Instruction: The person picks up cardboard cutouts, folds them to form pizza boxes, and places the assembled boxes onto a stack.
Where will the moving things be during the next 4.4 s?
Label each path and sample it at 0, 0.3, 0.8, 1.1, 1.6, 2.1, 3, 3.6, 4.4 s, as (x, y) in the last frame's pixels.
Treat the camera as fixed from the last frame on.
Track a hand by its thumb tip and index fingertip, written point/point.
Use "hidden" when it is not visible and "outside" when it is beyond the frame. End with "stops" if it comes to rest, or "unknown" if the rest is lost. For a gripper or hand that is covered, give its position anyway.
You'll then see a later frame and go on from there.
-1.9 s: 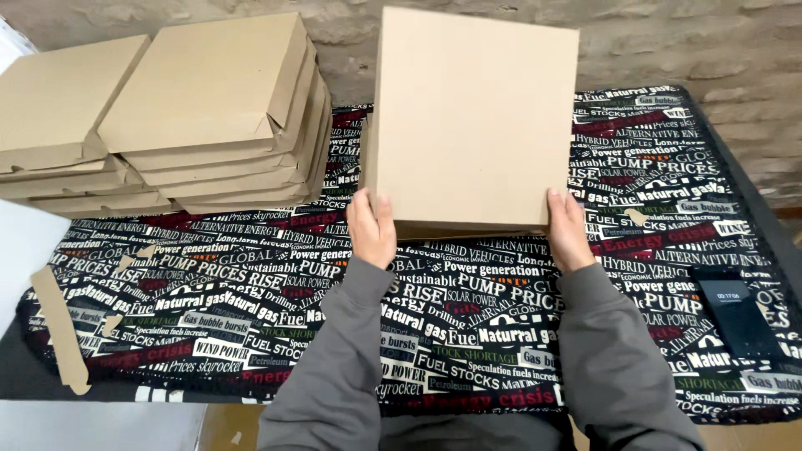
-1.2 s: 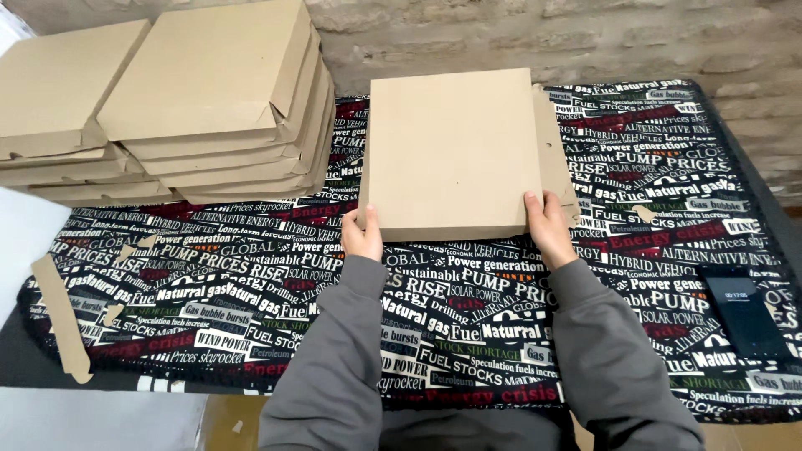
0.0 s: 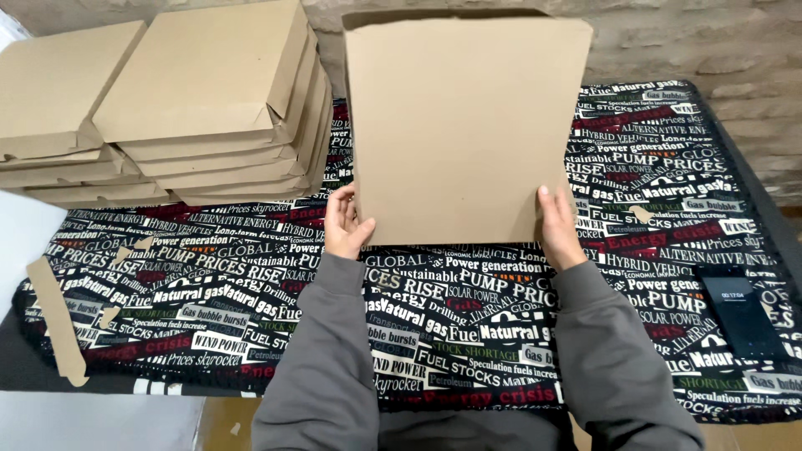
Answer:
brown cardboard pizza box: (461, 133) (447, 155) (414, 185) (411, 188) (414, 192) (413, 200) (415, 211) (418, 197) (407, 191)
left hand: (378, 219)/(354, 187) (348, 193)/(340, 165) (297, 142)/(309, 134) (296, 138)/(308, 132) (302, 132)/(310, 124) (301, 142)/(297, 120) (326, 168)/(319, 138) (300, 148)/(294, 119) (285, 155)/(291, 110)
right hand: (541, 188)/(558, 189) (536, 192)/(537, 178) (515, 201)/(504, 189) (516, 199)/(511, 182) (515, 201)/(513, 192) (515, 196)/(506, 189) (518, 201)/(515, 200) (523, 196)/(515, 194) (516, 197)/(502, 189)

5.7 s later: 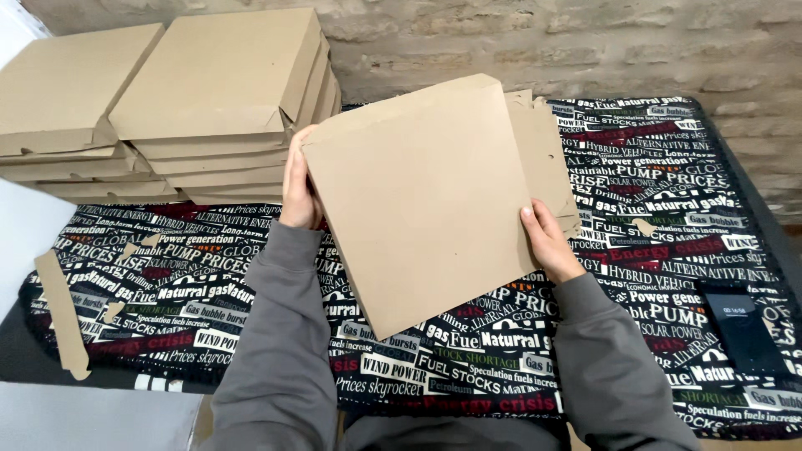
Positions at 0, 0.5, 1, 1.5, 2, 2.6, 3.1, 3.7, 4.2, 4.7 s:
brown cardboard pizza box: (419, 200) (440, 179) (447, 185) (444, 186) (390, 115) outside outside (69, 62) stops
left hand: (294, 150)/(318, 125) (385, 210)/(354, 163) (372, 237)/(354, 197) (383, 259)/(356, 201) (340, 229)/(295, 184) (75, 122)/outside (81, 132)/(12, 118) (109, 88)/(65, 69) (418, 234)/(415, 219) (420, 209)/(418, 207)
right hand: (526, 206)/(513, 198) (542, 199)/(533, 191) (532, 208)/(537, 185) (509, 263)/(527, 192) (517, 274)/(519, 189) (498, 251)/(495, 215) (501, 254)/(497, 220) (503, 243)/(500, 218) (509, 235)/(505, 227) (515, 220)/(516, 215)

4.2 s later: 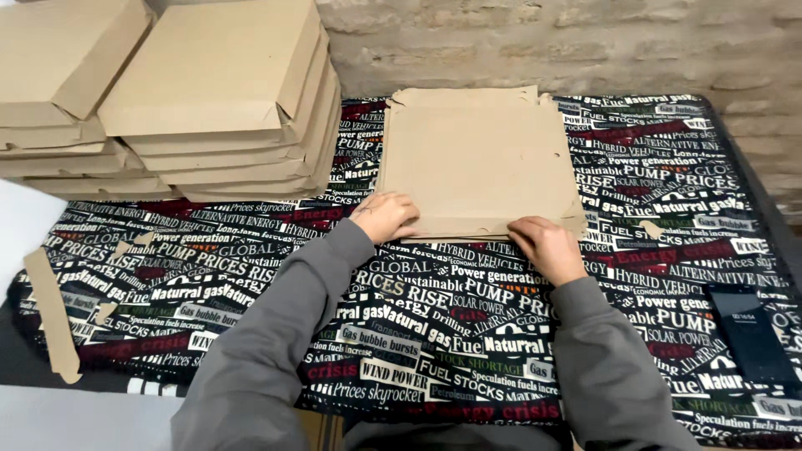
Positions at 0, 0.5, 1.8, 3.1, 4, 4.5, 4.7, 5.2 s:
cardboard pizza box lid with finger hole: (479, 160) (473, 154) (464, 168) (438, 177) (446, 193) (441, 313) stops
left hand: (419, 233)/(416, 218) (421, 208)/(419, 206) (388, 231)/(385, 227) (494, 261)/(483, 260) (484, 296)/(475, 293) (334, 398)/(339, 394) (327, 402)/(335, 401) (327, 401)/(336, 401)
right hand: (512, 235)/(507, 226) (518, 219)/(519, 214) (590, 197)/(590, 191) (501, 249)/(499, 243) (552, 205)/(547, 193) (541, 222)/(544, 219) (527, 227)/(533, 225) (531, 211)/(527, 216)

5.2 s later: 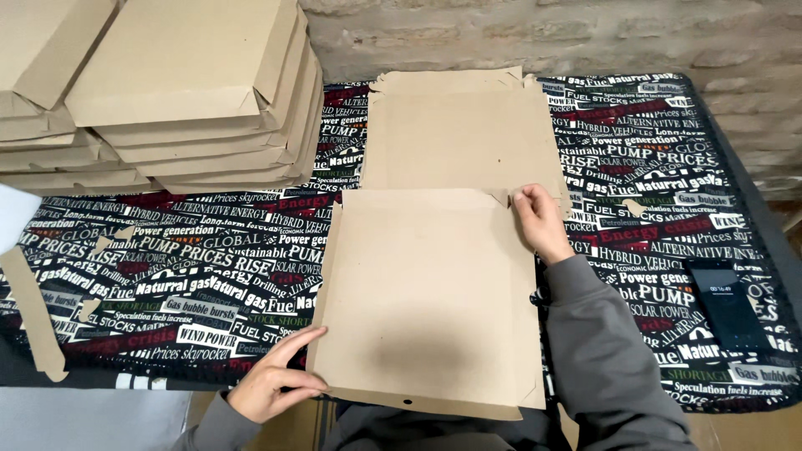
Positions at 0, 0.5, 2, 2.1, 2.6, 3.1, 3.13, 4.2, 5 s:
cardboard pizza box lid with finger hole: (429, 301) (426, 302) (418, 301) (421, 291) (437, 229) (456, 223) (459, 223) (190, 55) (181, 64)
left hand: (319, 389)/(328, 388) (319, 389)/(327, 388) (322, 382)/(324, 374) (320, 375)/(320, 366) (324, 319)/(320, 314) (362, 295)/(343, 288) (361, 295)/(342, 288) (99, 136)/(65, 131) (382, 214)/(377, 199)
right hand: (517, 194)/(514, 200) (512, 194)/(494, 203) (524, 189)/(507, 193) (530, 185)/(511, 189) (565, 176)/(551, 166) (566, 174)/(539, 167) (567, 175)/(539, 167) (524, 192)/(507, 188) (502, 215)/(503, 194)

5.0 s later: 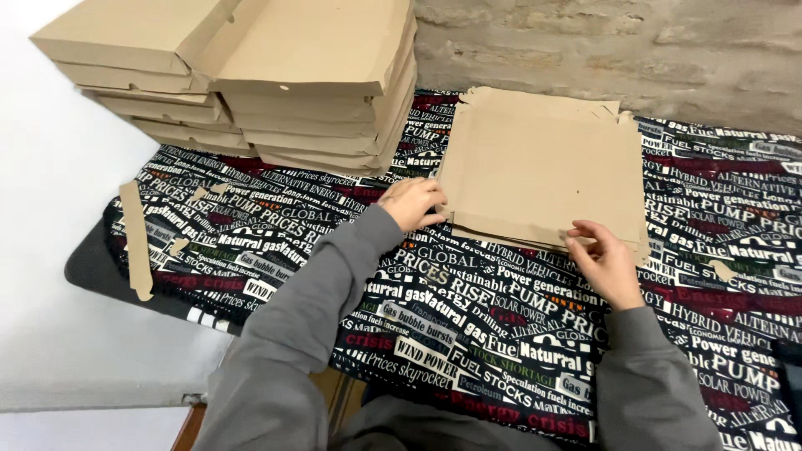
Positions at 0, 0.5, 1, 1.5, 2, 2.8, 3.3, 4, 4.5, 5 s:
cardboard pizza box base: (541, 168) (549, 171) (546, 173) (538, 171) (545, 173) (528, 149) (544, 180) (549, 199) (553, 203) (546, 209)
left hand: (444, 219)/(443, 203) (452, 191)/(451, 192) (453, 229)/(455, 224) (464, 229)/(464, 227) (467, 235)/(464, 217) (442, 217)/(437, 216) (491, 269)/(496, 245) (421, 207)/(422, 191) (419, 210)/(426, 198) (436, 223)/(438, 222)
right hand: (567, 244)/(573, 224) (554, 252)/(557, 233) (567, 238)/(567, 234) (553, 244)/(554, 241) (550, 247)/(547, 239) (676, 221)/(657, 225) (588, 228)/(604, 222) (659, 229)/(661, 223) stops

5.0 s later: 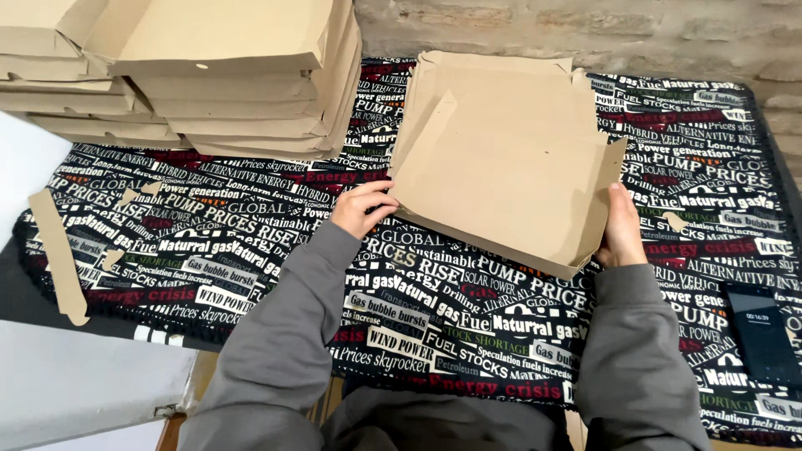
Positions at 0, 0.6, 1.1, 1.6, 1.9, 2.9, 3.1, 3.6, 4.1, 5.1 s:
cardboard pizza box lid with finger hole: (226, 29) (226, 29) (226, 29) (237, 14) (379, 6) (520, 166) (505, 169) (502, 177) (498, 174) (526, 140)
cardboard pizza box base: (504, 182) (502, 186) (492, 184) (503, 187) (503, 187) (503, 187) hidden hidden hidden (534, 13)
left hand: (396, 204)/(398, 203) (410, 245)/(409, 216) (404, 187)/(397, 161) (328, 34)/outside (420, 63)/outside (429, 224)/(397, 196) (414, 216)/(388, 196) (401, 212)/(379, 197) (400, 204)/(380, 197) (407, 212)/(400, 193)
right hand: (616, 185)/(614, 177) (609, 179)/(597, 182) (580, 191)/(586, 178) (602, 190)/(609, 176) (630, 184)/(641, 167) (601, 218)/(601, 221) (581, 217)/(587, 221) (583, 220)/(583, 222) (573, 219)/(578, 225) (603, 217)/(596, 207)

